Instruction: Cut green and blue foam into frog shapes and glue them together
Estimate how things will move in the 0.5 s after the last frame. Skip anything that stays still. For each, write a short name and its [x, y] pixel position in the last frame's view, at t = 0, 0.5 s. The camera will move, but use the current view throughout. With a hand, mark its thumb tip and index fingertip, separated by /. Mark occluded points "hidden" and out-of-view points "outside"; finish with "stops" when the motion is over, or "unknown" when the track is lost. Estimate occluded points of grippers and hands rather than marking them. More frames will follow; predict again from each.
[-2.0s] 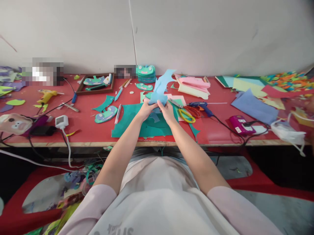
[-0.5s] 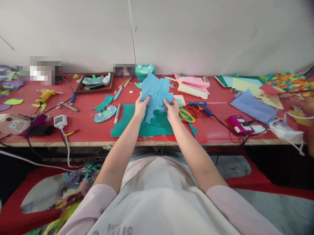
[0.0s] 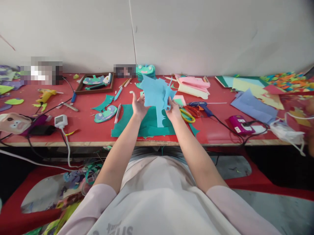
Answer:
light blue foam sheet with jagged cut edges: [157, 94] [146, 117]
left hand: [134, 91]/[147, 93] [143, 94]/[152, 94]
right hand: [168, 97]/[167, 100] [158, 104]/[155, 107]

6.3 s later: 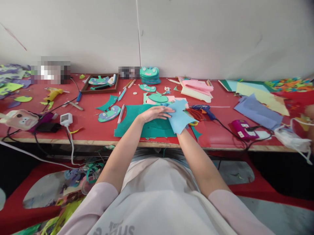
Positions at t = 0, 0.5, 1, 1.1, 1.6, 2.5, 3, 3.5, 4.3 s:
light blue foam sheet with jagged cut edges: [180, 116] [158, 121] [162, 121] stops
left hand: [164, 109]/[171, 109] [150, 75]/[153, 77] [161, 102]/[160, 105] [162, 104]/[161, 104] [163, 104]/[161, 104] [160, 103]/[159, 102] [162, 104]/[161, 102] [162, 106]/[160, 106] [161, 106]/[159, 105]

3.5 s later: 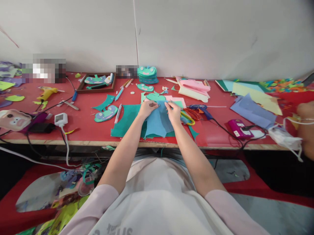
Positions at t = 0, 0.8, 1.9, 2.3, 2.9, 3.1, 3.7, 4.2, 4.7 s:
left hand: [159, 106]/[157, 105] [159, 106]/[157, 105] [159, 108]/[156, 110] [161, 108]/[155, 111] [151, 105]/[154, 108] [151, 103]/[153, 106] [150, 97]/[154, 106] [148, 96]/[158, 104] unknown
right hand: [166, 102]/[165, 107] [166, 102]/[165, 108] [162, 104]/[164, 107] [162, 105]/[164, 109] [162, 107]/[164, 110] [162, 107]/[165, 111] [164, 104]/[167, 106] [165, 100]/[168, 103] [163, 104]/[164, 107]

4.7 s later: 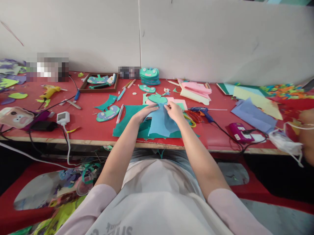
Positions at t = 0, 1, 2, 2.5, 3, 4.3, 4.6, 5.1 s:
right hand: [165, 106]/[166, 108] [165, 105]/[166, 110] [162, 109]/[163, 110] [173, 105]/[173, 106] [170, 109]/[173, 110] [167, 113]/[167, 113] [167, 108]/[166, 109] [163, 112]/[165, 111]

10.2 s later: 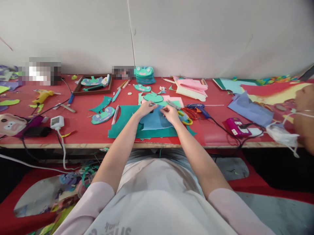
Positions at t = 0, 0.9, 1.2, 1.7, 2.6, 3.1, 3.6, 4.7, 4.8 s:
left hand: [157, 105]/[155, 107] [154, 108]/[153, 109] [153, 109]/[152, 110] [154, 110]/[151, 109] [157, 112]/[159, 106] [158, 113]/[157, 107] [158, 114]/[159, 109] stops
right hand: [159, 109]/[163, 111] [159, 109]/[161, 110] [158, 111]/[160, 111] [158, 112]/[161, 112] [159, 112]/[159, 112] [159, 112]/[160, 113] [160, 111]/[159, 109] [163, 112]/[161, 111] [167, 111]/[166, 111]

